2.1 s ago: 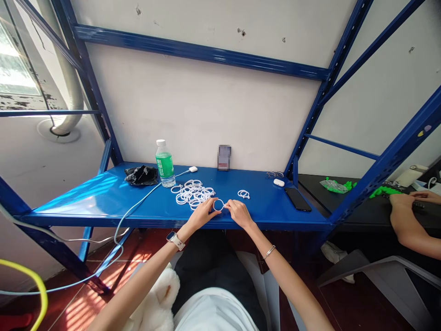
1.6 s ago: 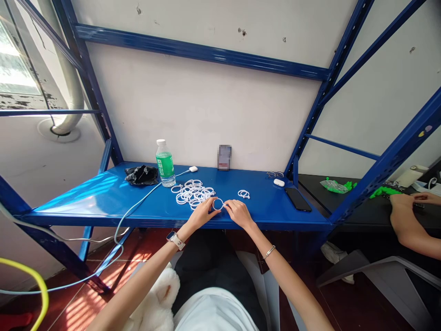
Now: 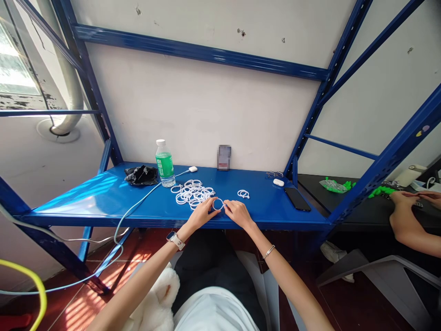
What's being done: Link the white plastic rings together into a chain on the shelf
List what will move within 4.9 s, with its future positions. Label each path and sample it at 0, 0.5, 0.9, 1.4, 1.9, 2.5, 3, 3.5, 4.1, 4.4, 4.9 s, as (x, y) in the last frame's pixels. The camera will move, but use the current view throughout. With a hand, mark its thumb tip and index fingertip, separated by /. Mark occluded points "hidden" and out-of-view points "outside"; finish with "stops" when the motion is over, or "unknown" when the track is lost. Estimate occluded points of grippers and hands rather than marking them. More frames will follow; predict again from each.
white plastic ring: (218, 204) (218, 204) (218, 204) (234, 191) stops
white plastic ring: hidden hidden hidden hidden hidden hidden hidden (203, 198) (224, 202) (227, 206) (231, 199)
left hand: (220, 208)/(220, 199) (220, 209)/(220, 199) (220, 208)/(220, 198) (212, 201)/(216, 196) (206, 199)/(208, 199) (205, 199)/(207, 198) (206, 195)/(206, 197) (207, 193)/(207, 194) (221, 199)/(221, 203) (225, 204)/(226, 207) (214, 195)/(213, 199)
right hand: (225, 206)/(223, 205) (225, 206)/(223, 205) (225, 205)/(224, 205) (241, 195)/(240, 197) (247, 195)/(247, 196) (247, 195)/(247, 196) (246, 196)/(246, 196) (246, 195)/(244, 196) (221, 210)/(221, 199) (219, 211)/(220, 206) (231, 196)/(231, 202)

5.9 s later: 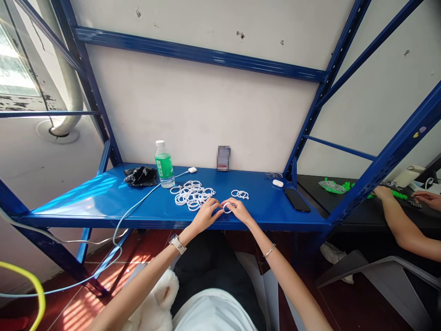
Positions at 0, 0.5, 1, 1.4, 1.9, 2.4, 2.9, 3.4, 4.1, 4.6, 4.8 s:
white plastic ring: (227, 207) (220, 204) stops
left hand: (223, 210)/(224, 209) (220, 204)/(218, 210) (220, 204)/(219, 203) (222, 207)/(220, 200) stops

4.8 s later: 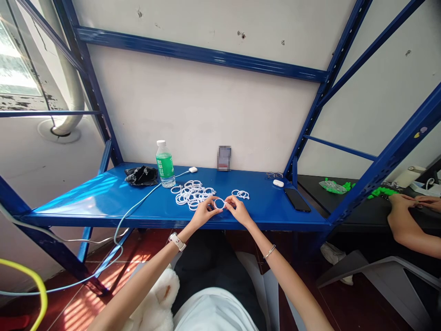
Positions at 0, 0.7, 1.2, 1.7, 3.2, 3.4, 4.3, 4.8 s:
white plastic ring: (219, 203) (220, 203) (220, 203) (231, 195) hidden hidden hidden hidden
left hand: (223, 209)/(220, 199) (223, 209)/(221, 198) (223, 209)/(221, 199) (215, 202)/(218, 198) (219, 209)/(221, 210) (220, 210)/(222, 199) stops
right hand: (225, 203)/(224, 203) (225, 202)/(224, 204) (225, 202)/(225, 205) (237, 195)/(236, 199) (225, 205)/(224, 206) (226, 205)/(225, 206) (225, 206)/(226, 208) (225, 205)/(227, 211)

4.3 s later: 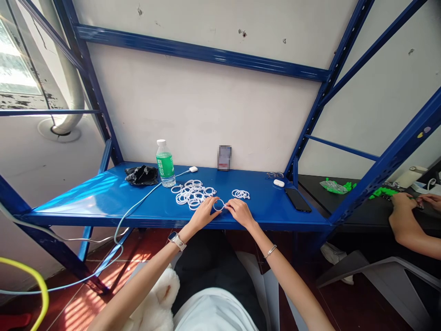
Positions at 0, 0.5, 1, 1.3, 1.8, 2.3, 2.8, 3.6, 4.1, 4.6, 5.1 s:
white plastic ring: (218, 204) (218, 204) (218, 205) (218, 204) (218, 204) (218, 204) (218, 204) (220, 203) (240, 190) stops
right hand: (225, 205)/(226, 208) (225, 205)/(227, 210) (226, 205)/(228, 210) (225, 206)/(225, 207) (225, 206)/(223, 206) (225, 206)/(223, 207) (225, 206)/(224, 206) (227, 203)/(225, 204) (242, 195)/(242, 196) (245, 196)/(246, 197) (242, 196)/(241, 196)

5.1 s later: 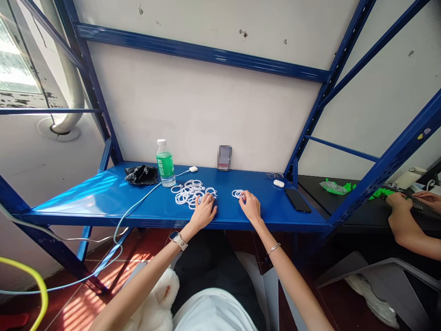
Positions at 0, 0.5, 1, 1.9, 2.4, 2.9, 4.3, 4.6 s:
left hand: (216, 205)/(218, 200) (222, 213)/(229, 206) (221, 213)/(228, 208) (220, 215)/(228, 207) (220, 215)/(227, 209) (221, 209)/(222, 197) stops
right hand: (242, 196)/(241, 196) (227, 204)/(227, 202) (228, 204)/(227, 204) (225, 206)/(225, 205) (226, 204)/(226, 204) (225, 205)/(223, 205) (226, 205)/(227, 209) (226, 205)/(226, 208)

